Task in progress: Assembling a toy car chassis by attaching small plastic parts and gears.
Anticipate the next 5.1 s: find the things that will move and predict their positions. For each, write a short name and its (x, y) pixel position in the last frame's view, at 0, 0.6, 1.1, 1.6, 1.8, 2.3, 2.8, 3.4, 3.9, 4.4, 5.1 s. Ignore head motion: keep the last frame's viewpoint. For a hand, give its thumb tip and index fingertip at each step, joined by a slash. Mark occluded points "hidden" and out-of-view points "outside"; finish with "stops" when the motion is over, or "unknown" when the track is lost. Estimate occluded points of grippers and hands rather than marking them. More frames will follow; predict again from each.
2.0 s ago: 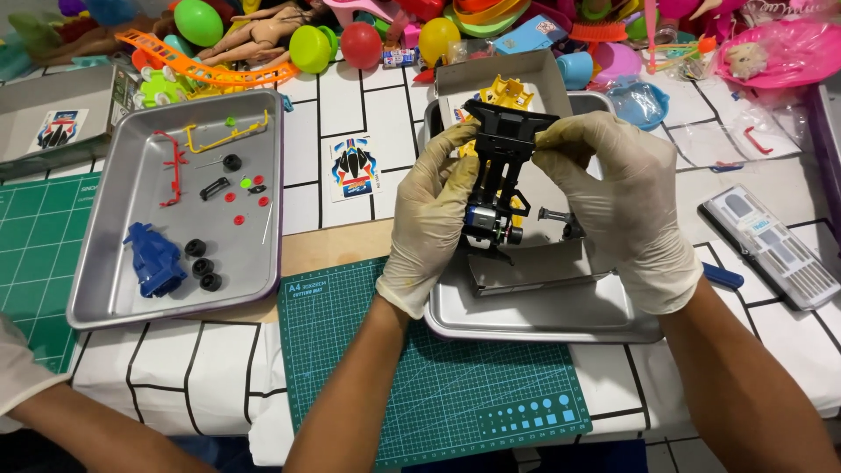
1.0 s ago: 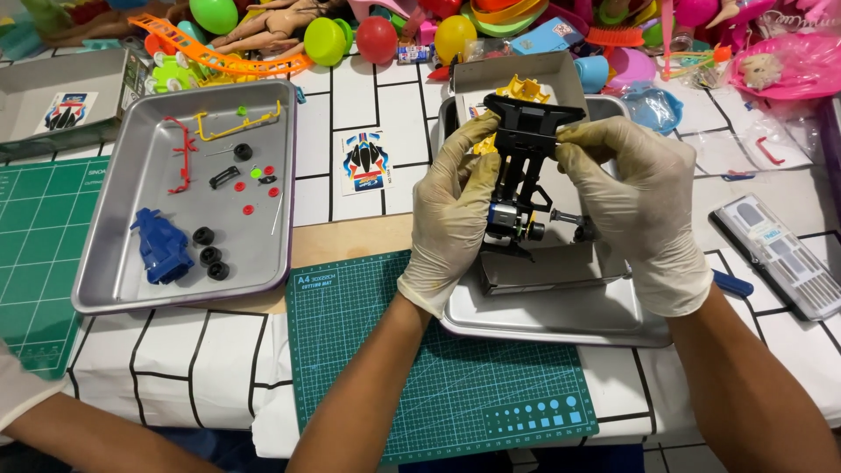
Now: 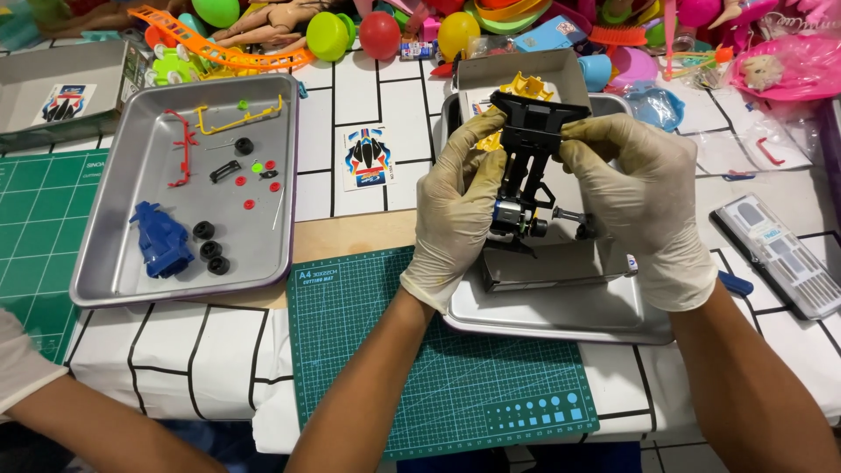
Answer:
black toy car chassis: (524, 168) (515, 182) (505, 176) (499, 183) (500, 182) (507, 185) stops
small black wheel hub: hidden hidden hidden hidden hidden (560, 171) (554, 151) stops
left hand: (500, 155)/(499, 118) (500, 154)/(497, 142) (485, 146)/(481, 137) (484, 146)/(469, 136) (484, 143)/(470, 140) (492, 147)/(477, 142) stops
right hand: (566, 143)/(567, 131) (555, 152)/(556, 135) (576, 192)/(575, 180) (582, 235)/(600, 213) (585, 232)/(589, 212) (556, 182)/(541, 152) (561, 165)/(558, 113) (554, 170)/(562, 133) stops

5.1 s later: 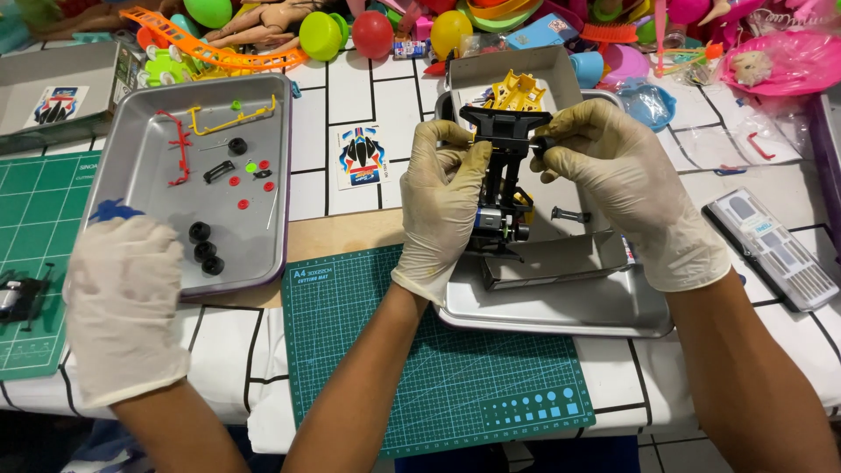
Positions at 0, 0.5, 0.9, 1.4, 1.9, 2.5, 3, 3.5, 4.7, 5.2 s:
black toy car chassis: (502, 177) (498, 174) (499, 177) (502, 179) (500, 175) (500, 178) (470, 163) (452, 147) (483, 108) (512, 126)
small black wheel hub: (540, 146) (543, 143) (542, 147) (542, 149) (541, 142) (540, 146) (506, 121) (452, 93) (424, 109) (458, 163)
left hand: (485, 144)/(468, 142) (481, 143)/(468, 140) (483, 146)/(467, 147) (488, 147)/(476, 150) (482, 141)/(469, 138) (482, 143)/(470, 147) (446, 127)/(430, 128) (424, 130)/(390, 108) (447, 144)/(411, 104) (497, 173)/(497, 151)
right hand: (546, 158)/(550, 134) (538, 162)/(549, 133) (539, 163)/(548, 139) (536, 161)/(547, 143) (544, 157)/(546, 127) (538, 157)/(545, 136) (549, 147)/(549, 112) (498, 226)/(507, 212) (590, 121)/(572, 104) (605, 106)/(592, 84)

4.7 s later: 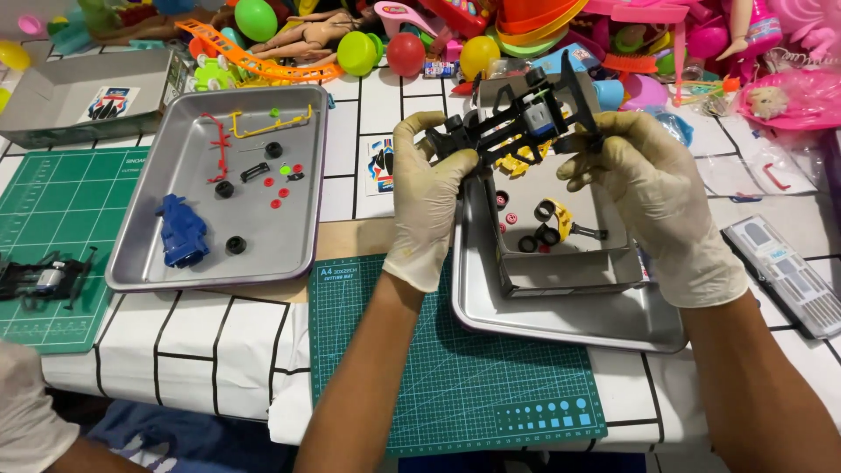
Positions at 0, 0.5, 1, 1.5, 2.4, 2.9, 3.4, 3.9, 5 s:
black toy car chassis: (510, 126) (537, 144) (519, 130) (521, 131) (524, 135) (525, 138) (524, 141) (525, 140) (521, 135)
small black wheel hub: (455, 125) (483, 176) stops
left hand: (474, 158)/(442, 120) (519, 187)/(520, 167) (518, 169)/(477, 128) (516, 172)/(471, 132) (523, 170)/(503, 131) (522, 173)/(507, 136) (520, 174)/(500, 139) (523, 172)/(510, 141) (515, 182)/(499, 149)
right hand: (611, 143)/(594, 127) (626, 130)/(614, 110) (562, 184)/(557, 160) (560, 184)/(556, 160) (560, 182)/(552, 166) (561, 181)/(551, 167) (558, 181)/(548, 170) (555, 184)/(546, 172) (548, 182)/(547, 162)

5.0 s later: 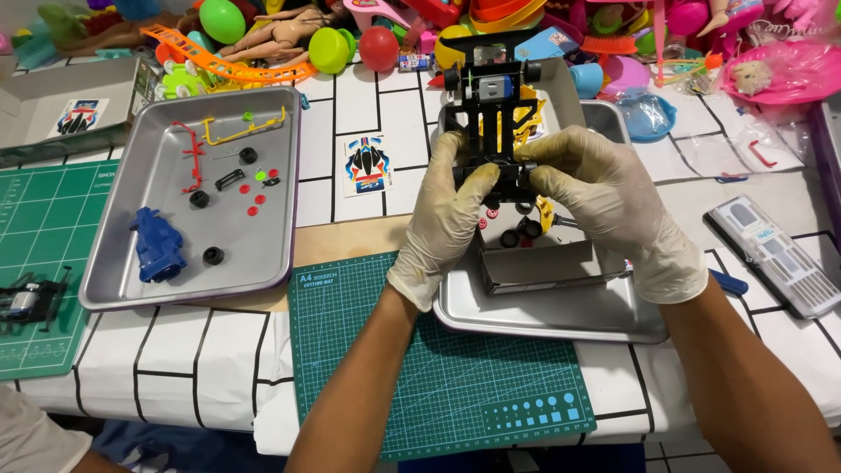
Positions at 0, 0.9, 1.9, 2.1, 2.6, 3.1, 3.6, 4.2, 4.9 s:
black toy car chassis: (491, 125) (495, 122) (494, 121) (508, 124) (523, 104) (510, 114) (509, 117) (519, 111) (521, 124)
small black wheel hub: (461, 175) (465, 172) (462, 174) (473, 178) (488, 157) hidden hidden hidden (540, 174)
left hand: (490, 174)/(472, 140) (508, 189)/(491, 136) (493, 179)/(476, 137) (509, 171)/(496, 130) (506, 165)/(476, 149) (506, 173)/(502, 152) (506, 175)/(505, 160) (506, 171)/(505, 158) (496, 169)/(507, 162)
right hand: (520, 172)/(519, 152) (524, 165)/(523, 144) (523, 169)/(523, 140) (518, 182)/(525, 143) (533, 153)/(546, 124) (513, 166)/(528, 138) (515, 169)/(527, 141) (539, 149)/(546, 121) (576, 140)/(568, 94)

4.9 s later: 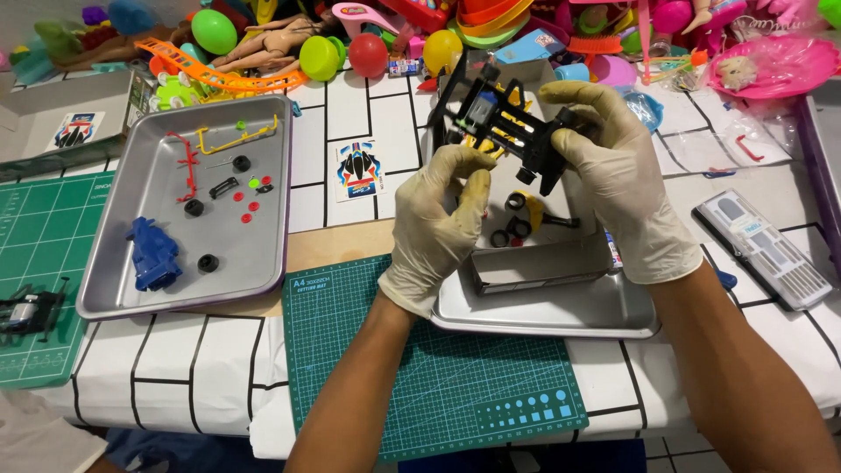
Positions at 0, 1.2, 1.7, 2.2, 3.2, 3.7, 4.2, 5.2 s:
black toy car chassis: (506, 126) (504, 187) (510, 192) (507, 206) (493, 202) (495, 193) (494, 185) (474, 175)
small black wheel hub: (526, 175) (543, 160) (540, 172) (539, 177) (527, 168) (530, 166) (527, 159) (504, 146)
left hand: (480, 171)/(490, 164) (495, 185)/(482, 134) (508, 197)/(485, 127) (504, 192)/(488, 140) (486, 176)/(480, 146) (484, 174)/(470, 137) (481, 171)/(463, 130) (452, 158)/(434, 120)
right hand: (560, 140)/(550, 95) (515, 170)/(530, 104) (526, 180)/(518, 134) (523, 183)/(511, 148) (537, 148)/(547, 112) (543, 142)/(548, 107) (539, 145)/(547, 105) (517, 202)/(520, 188)

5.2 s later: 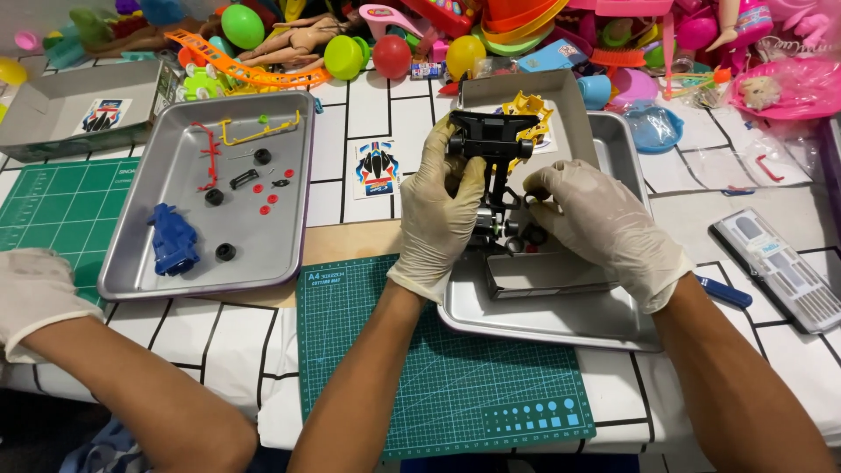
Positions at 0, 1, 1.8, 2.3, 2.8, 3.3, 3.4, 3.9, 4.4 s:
black toy car chassis: (493, 177) (504, 181) (523, 198) (529, 199) (527, 201) (537, 207) stops
black rubber tire: (532, 200) (550, 154) (564, 181) (568, 187) (573, 180) (579, 194) (582, 193) (591, 200) (592, 200)
left hand: (473, 160)/(457, 121) (484, 164)/(467, 124) (516, 177)/(505, 132) (523, 179)/(510, 133) (524, 174)/(512, 129) (530, 176)/(506, 110) (530, 175)/(505, 109) (538, 180)/(522, 121) (545, 185)/(540, 143)
right hand: (531, 208)/(535, 193) (544, 170)/(554, 132) (570, 192)/(571, 159) (574, 194)/(574, 165) (617, 180)/(565, 144) (586, 194)/(541, 123) (583, 196)/(542, 124) (602, 198)/(547, 128) (637, 204)/(548, 130)

